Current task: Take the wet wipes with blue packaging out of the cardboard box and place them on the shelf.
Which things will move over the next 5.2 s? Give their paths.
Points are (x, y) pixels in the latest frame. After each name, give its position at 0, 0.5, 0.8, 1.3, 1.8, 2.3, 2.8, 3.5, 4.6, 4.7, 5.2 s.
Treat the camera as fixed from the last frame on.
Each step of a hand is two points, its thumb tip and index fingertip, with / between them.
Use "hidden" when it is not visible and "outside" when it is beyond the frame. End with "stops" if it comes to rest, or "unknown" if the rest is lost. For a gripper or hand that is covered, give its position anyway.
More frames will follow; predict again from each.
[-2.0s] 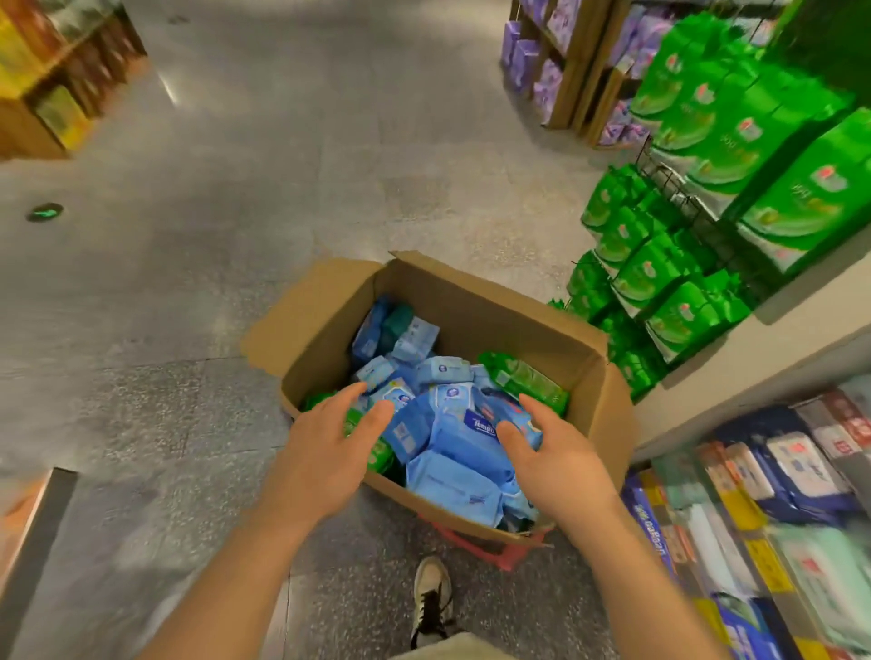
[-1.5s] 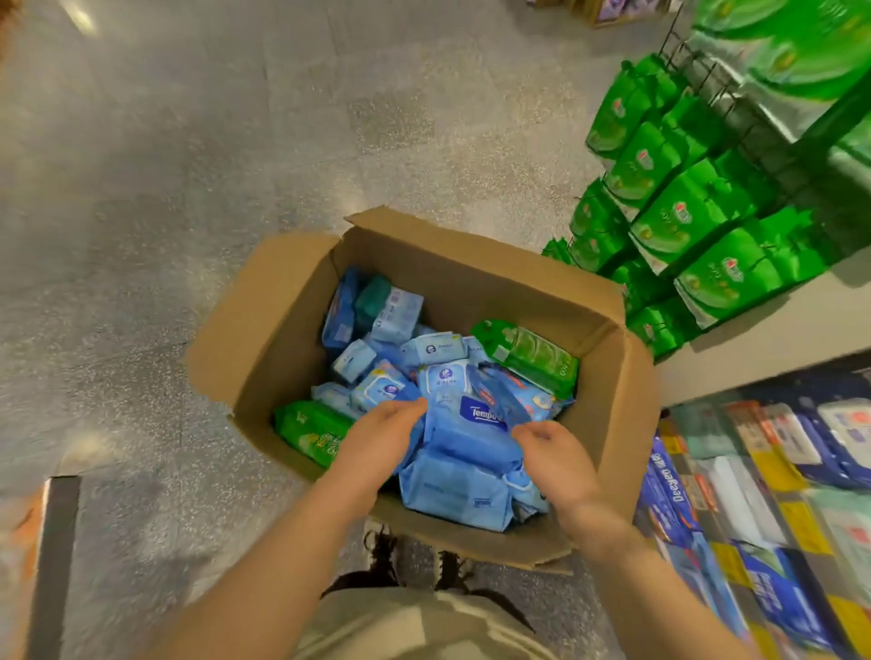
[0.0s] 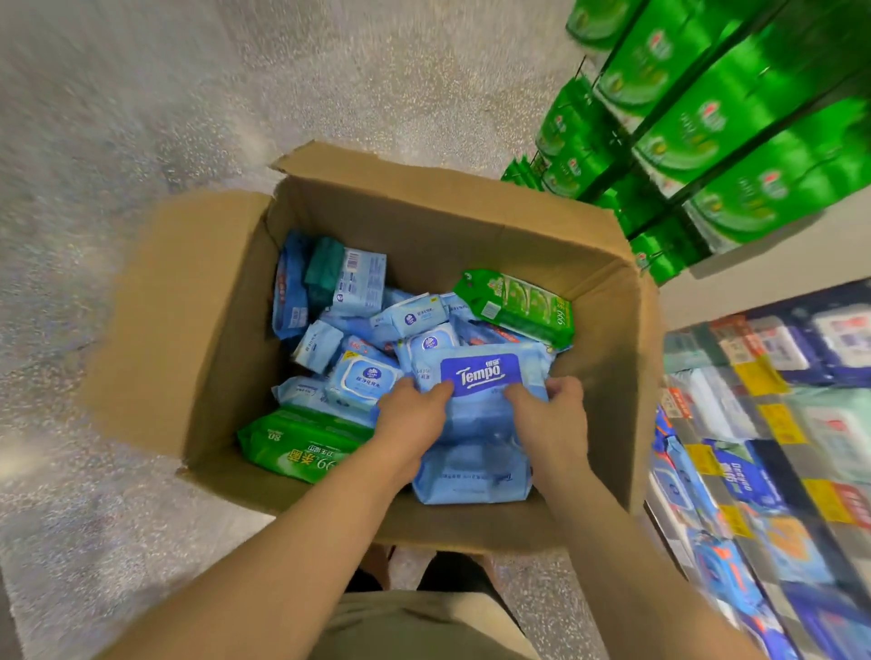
large blue Tempo wipes pack: (480, 388) (816, 366) outside outside outside outside outside outside outside stops
left hand: (455, 375)/(435, 383) (824, 338)/(777, 305) outside unknown
right hand: (511, 384)/(534, 385) outside outside unknown

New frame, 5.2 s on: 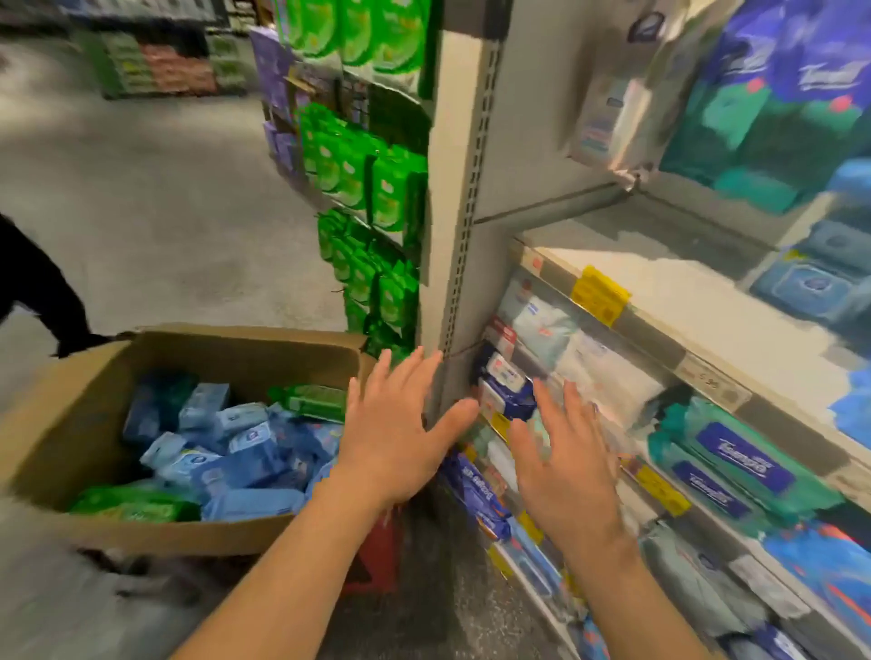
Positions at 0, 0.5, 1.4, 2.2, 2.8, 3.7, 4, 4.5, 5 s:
large blue Tempo wipes pack: (253, 505) (253, 505) (253, 505) (247, 498) (234, 448) (214, 278) (344, 293) (716, 451) outside
left hand: (471, 403)/(440, 348) (84, 437)/(111, 409) (176, 396)/(195, 419) (228, 472)/(222, 492) (200, 433)/(200, 451) (200, 243)/(227, 275) (325, 253)/(340, 277) (655, 368)/(650, 353) outside
right hand: (515, 421)/(537, 378) (214, 429)/(246, 378) (268, 389)/(281, 391) (279, 506)/(287, 507) (276, 444)/(285, 464) (263, 292)/(282, 275) (404, 312)/(430, 293) (813, 489)/(825, 465) outside

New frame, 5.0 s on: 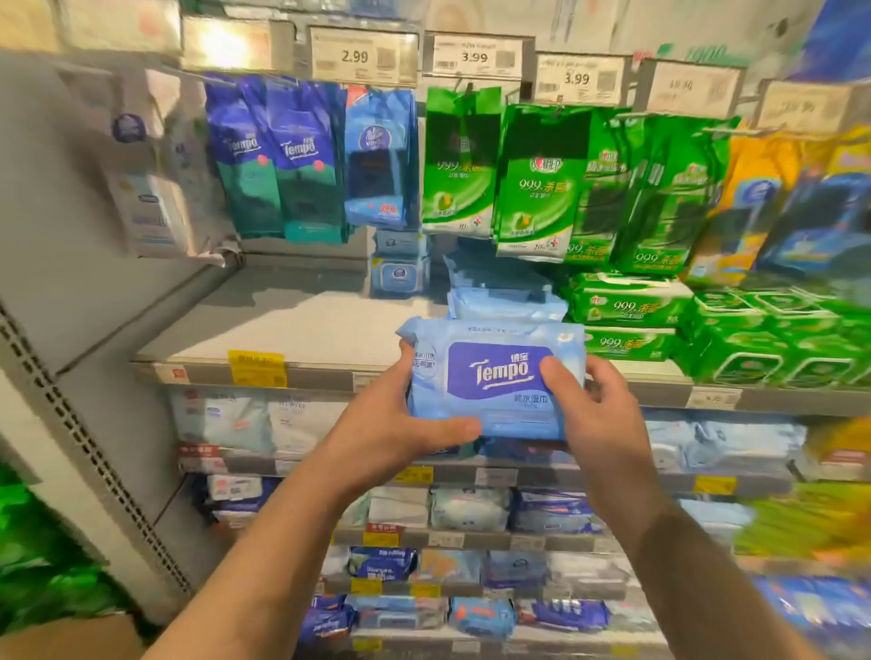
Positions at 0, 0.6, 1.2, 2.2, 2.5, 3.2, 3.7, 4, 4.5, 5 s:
large blue Tempo wipes pack: (495, 377) (490, 295) (516, 280) (501, 280) (488, 279) (518, 284) (518, 283) (525, 282) (525, 282) hidden
left hand: (471, 429)/(457, 367) (473, 312)/(460, 305) (499, 271)/(483, 281) (474, 274)/(469, 279) (458, 273)/(454, 280) (487, 296)/(475, 286) (486, 292)/(472, 272) (480, 312)/(445, 278) (430, 410)/(379, 382) outside
right hand: (544, 360)/(547, 360) (530, 281)/(527, 297) (542, 295)/(542, 269) (531, 281)/(526, 272) (527, 281)/(517, 270) (542, 306)/(552, 267) (548, 301)/(559, 273) (565, 314)/(586, 288) (521, 377)/(515, 354) outside/(225, 606)

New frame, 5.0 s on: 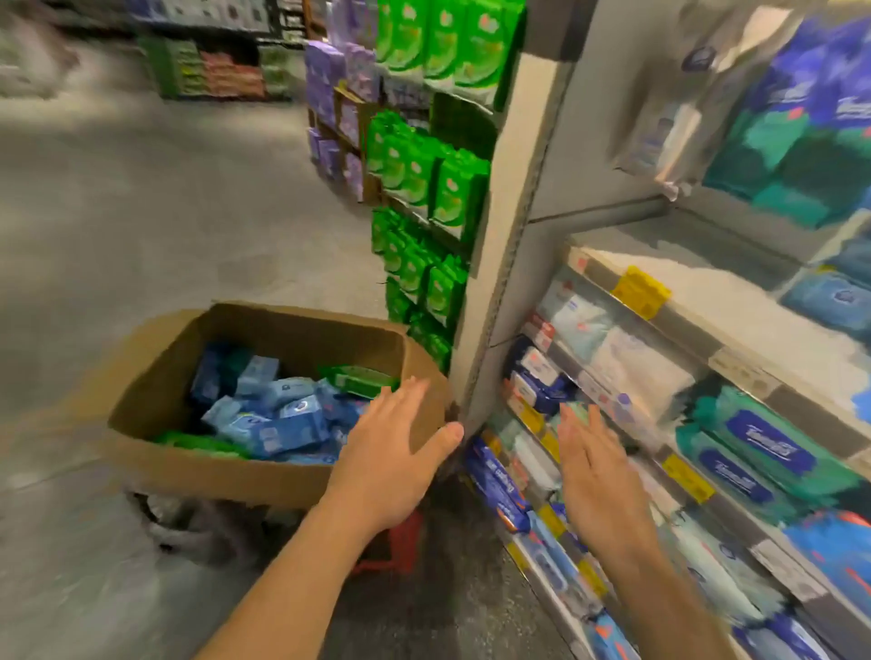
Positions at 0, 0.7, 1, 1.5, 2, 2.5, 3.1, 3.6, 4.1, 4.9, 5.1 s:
small light-blue Vinda wipes pack: hidden (368, 454) (368, 454) (368, 454) (357, 455) (259, 379) (197, 401) (202, 397) (209, 380) (192, 384) (196, 384)
small light-blue Vinda wipes pack: (301, 407) (301, 407) (301, 407) (301, 407) (301, 407) (301, 407) (301, 407) (289, 389) (258, 362) (224, 365) (216, 374)
left hand: (454, 424)/(425, 373) (160, 418)/(152, 402) (220, 368)/(213, 362) (258, 383)/(255, 387) (243, 400)/(243, 408) (236, 373)/(248, 388) (197, 385)/(192, 397) (189, 379)/(183, 381) (203, 365)/(201, 364) (189, 365)/(197, 366) (190, 346)/(205, 363)
right hand: (565, 424)/(559, 399) (299, 374)/(311, 354) (327, 356)/(343, 346) (328, 428)/(353, 411) (351, 471)/(360, 441) (232, 384)/(265, 375) (273, 369)/(293, 394) (284, 380)/(293, 385) (242, 354)/(268, 345) (229, 341)/(239, 339) (210, 353)/(213, 348)

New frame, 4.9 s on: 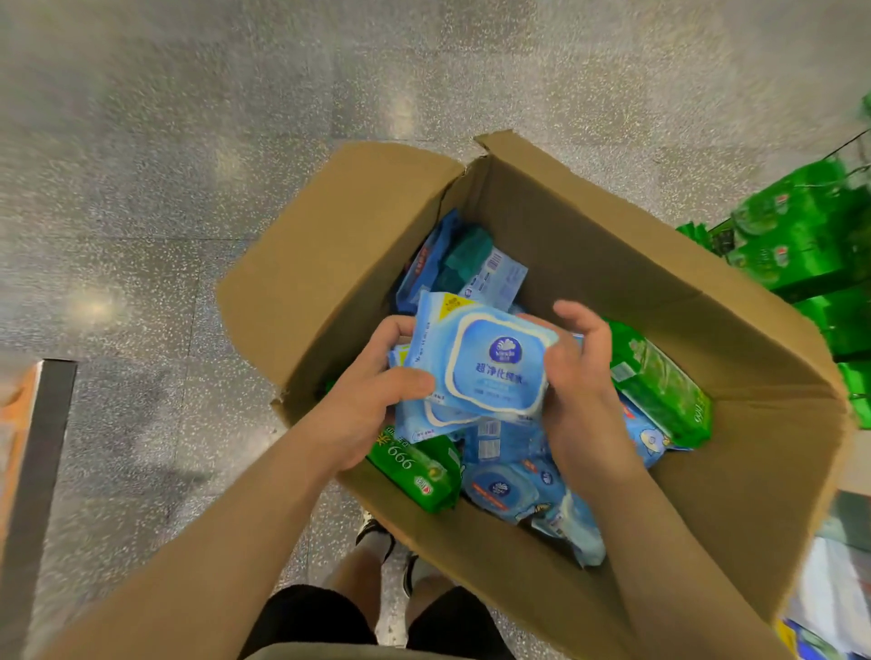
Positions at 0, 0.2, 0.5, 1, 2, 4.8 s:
small light-blue Vinda wipes pack: (425, 408) (436, 425) (439, 409) (440, 420) (443, 443) outside
small light-blue Vinda wipes pack: (483, 361) (466, 381) (434, 369) (414, 371) (434, 393) outside
small light-blue Vinda wipes pack: (495, 282) (495, 282) (495, 282) (500, 297) (539, 367) outside
left hand: (435, 389)/(434, 341) (455, 371)/(446, 327) (417, 368)/(425, 335) (394, 362)/(394, 332) (460, 391)/(450, 359) unknown
right hand: (526, 356)/(534, 327) (478, 363)/(480, 338) (493, 299)/(516, 286) (490, 299)/(515, 294) (514, 297)/(533, 320) unknown

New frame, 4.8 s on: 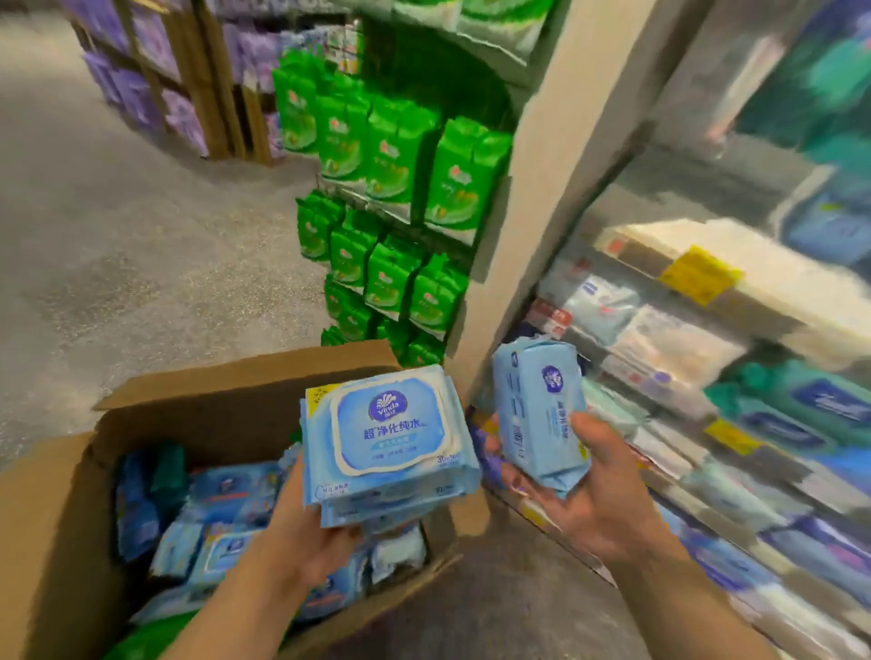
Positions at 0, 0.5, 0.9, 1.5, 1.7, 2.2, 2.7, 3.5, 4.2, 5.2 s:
small light-blue Vinda wipes pack: (395, 517) (750, 496) (822, 424) (796, 273) (792, 268) (804, 266) (814, 263) (818, 264) (825, 280) (809, 271)
small light-blue Vinda wipes pack: (395, 493) (738, 461) (815, 392) (790, 246) (784, 240) (796, 243) (803, 241) (811, 241) (821, 256) (810, 229)
small light-blue Vinda wipes pack: (386, 435) (729, 386) (823, 316) (804, 182) (798, 175) (808, 181) (815, 180) (825, 183) (841, 199) outside
small light-blue Vinda wipes pack: (542, 412) outside outside outside (866, 245) (836, 256) (832, 248) (849, 223) hidden outside
left hand: (345, 437)/(375, 438) (681, 384)/(746, 410) (770, 303)/(830, 339) (768, 173)/(806, 202) (758, 167)/(798, 199) (759, 170)/(810, 203) (767, 165)/(819, 198) (763, 163)/(833, 201) (790, 170)/(840, 214) (777, 168)/(812, 206)
right hand: (564, 434)/(502, 407) outside outside (865, 287)/outside (838, 281)/outside (838, 303)/(858, 248) (833, 267)/(859, 229) (829, 222)/(869, 199) outside outside

